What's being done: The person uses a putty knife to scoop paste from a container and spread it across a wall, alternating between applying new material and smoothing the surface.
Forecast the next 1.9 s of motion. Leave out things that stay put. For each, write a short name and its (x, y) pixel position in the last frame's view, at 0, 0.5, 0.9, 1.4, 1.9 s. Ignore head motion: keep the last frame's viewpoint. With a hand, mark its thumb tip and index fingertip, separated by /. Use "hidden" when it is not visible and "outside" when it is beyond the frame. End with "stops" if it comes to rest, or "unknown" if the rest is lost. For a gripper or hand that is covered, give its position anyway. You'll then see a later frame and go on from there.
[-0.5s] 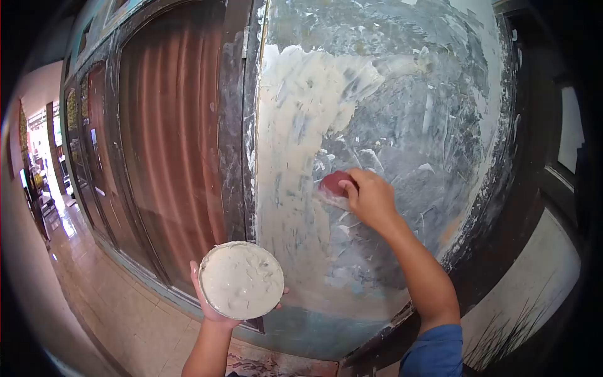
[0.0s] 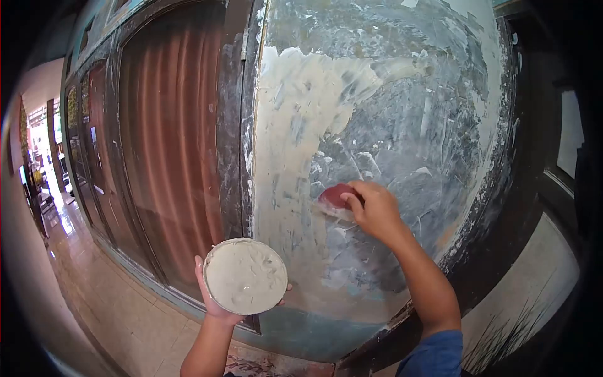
round container of putty: (245, 276) (262, 266) (275, 269) (287, 266) (274, 256)
red putty knife: (338, 200) (327, 258) (333, 261) (345, 253) (339, 213)
left hand: (192, 255)/(256, 244) (212, 242)/(265, 234) (228, 244)/(279, 237) (239, 240)/(296, 236) (224, 233)/(283, 226)
right hand: (348, 193)/(350, 190) (347, 269)/(334, 266) (352, 271)/(338, 267) (367, 259)/(355, 253) (354, 216)/(354, 210)

